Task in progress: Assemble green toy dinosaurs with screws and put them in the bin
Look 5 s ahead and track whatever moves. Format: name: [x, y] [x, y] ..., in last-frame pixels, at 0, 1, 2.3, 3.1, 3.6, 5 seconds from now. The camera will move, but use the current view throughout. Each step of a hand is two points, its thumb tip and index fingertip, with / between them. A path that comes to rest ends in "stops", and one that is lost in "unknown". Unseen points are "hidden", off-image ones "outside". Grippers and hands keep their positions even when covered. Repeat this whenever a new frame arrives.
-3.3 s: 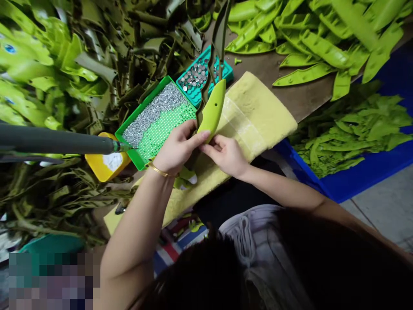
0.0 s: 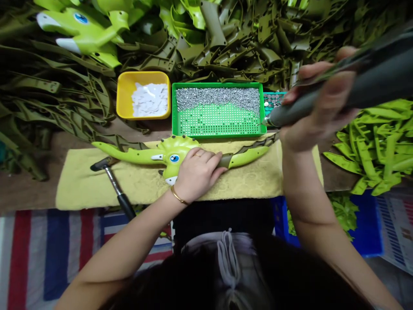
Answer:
green toy dinosaur: [181, 158] [180, 159] [181, 158] [181, 157] [181, 158] [197, 159]
grey electric screwdriver: [348, 84] [330, 77] [306, 139] [323, 66] [295, 123] [275, 157]
left hand: [226, 168]/[222, 156] [225, 166]/[222, 155] [226, 167]/[223, 155] [226, 167]/[223, 155] [227, 167]/[224, 156] [192, 174]/[181, 174]
right hand: [337, 83]/[327, 64] [298, 77]/[296, 74] [266, 148]/[265, 114] [288, 79]/[288, 58] [256, 138]/[254, 112] [237, 185]/[237, 139]

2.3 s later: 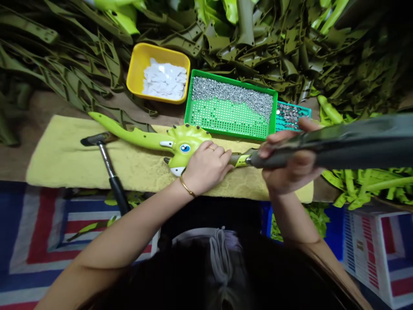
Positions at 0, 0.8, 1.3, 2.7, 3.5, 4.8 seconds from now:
green toy dinosaur: [188, 147] [189, 146] [189, 147] [208, 150] [212, 152] [217, 152]
grey electric screwdriver: [339, 146] [362, 86] [328, 131] [313, 162] [313, 80] [313, 74]
left hand: [233, 163]/[230, 152] [233, 164]/[230, 152] [233, 164]/[231, 152] [204, 164]/[187, 163] [206, 165]/[192, 165] [210, 165]/[200, 163]
right hand: [302, 149]/[307, 117] [327, 91]/[325, 73] [290, 138]/[288, 114] [278, 178]/[284, 135] [277, 86]/[269, 74] [293, 87]/[290, 56]

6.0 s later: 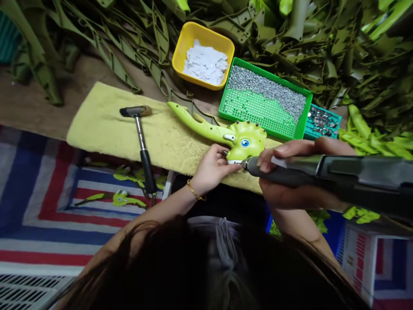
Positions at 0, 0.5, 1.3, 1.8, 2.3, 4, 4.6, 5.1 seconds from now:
green toy dinosaur: [248, 143] [249, 144] [248, 146] [242, 150] [239, 154] [245, 156] [257, 153] [266, 154]
grey electric screwdriver: hidden hidden [384, 79] hidden hidden hidden [331, 38] hidden
left hand: [244, 167]/[228, 152] [243, 169]/[229, 154] [242, 170]/[230, 154] [242, 167]/[233, 152] [239, 168]/[232, 153] [220, 137]/[208, 133] [205, 122]/[198, 123] [214, 132]/[206, 133]

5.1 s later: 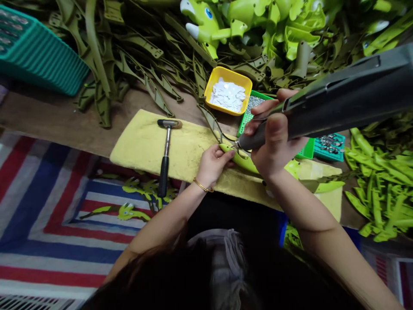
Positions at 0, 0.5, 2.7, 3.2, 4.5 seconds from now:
green toy dinosaur: [287, 171] [282, 168] [131, 149] [150, 131] [121, 199]
black-handled hammer: [166, 156] [166, 156] [166, 156] hidden [197, 155]
left hand: [240, 151]/[230, 151] [236, 151]/[227, 150] [134, 187]/[137, 185] [151, 175]/[167, 173] [117, 234]/[116, 212]
right hand: [271, 120]/[274, 92] [236, 132]/[234, 111] [219, 104]/[225, 95] [185, 150]/[180, 143] [205, 180]/[202, 158]

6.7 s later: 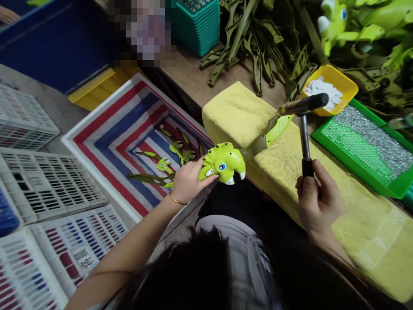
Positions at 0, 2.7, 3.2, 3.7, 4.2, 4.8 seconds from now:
green dinosaur half shell: hidden outside [393, 212] [376, 197] [370, 191] [373, 193]
left hand: [217, 176]/[206, 163] outside [394, 208]/[369, 184] [368, 192]/[354, 175] stops

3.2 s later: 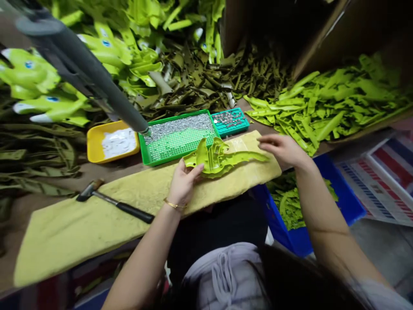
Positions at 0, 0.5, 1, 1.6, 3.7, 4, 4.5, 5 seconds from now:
green dinosaur half shell: [219, 160] [212, 158] [207, 158] [209, 158] [249, 142] [214, 141] [207, 164] [204, 163]
left hand: [210, 166]/[201, 157] [202, 165]/[195, 158] [201, 164]/[195, 158] [201, 164]/[195, 159] [277, 172]/[252, 104] [216, 157]/[186, 107] [195, 162]/[193, 152] [192, 163]/[189, 152]
right hand: [257, 147]/[255, 144] [227, 126]/[227, 127] [214, 146]/[212, 147] [223, 131]/[224, 132] [250, 111]/[230, 127] [237, 103]/[231, 116] [223, 131]/[222, 129] [225, 127]/[222, 126]

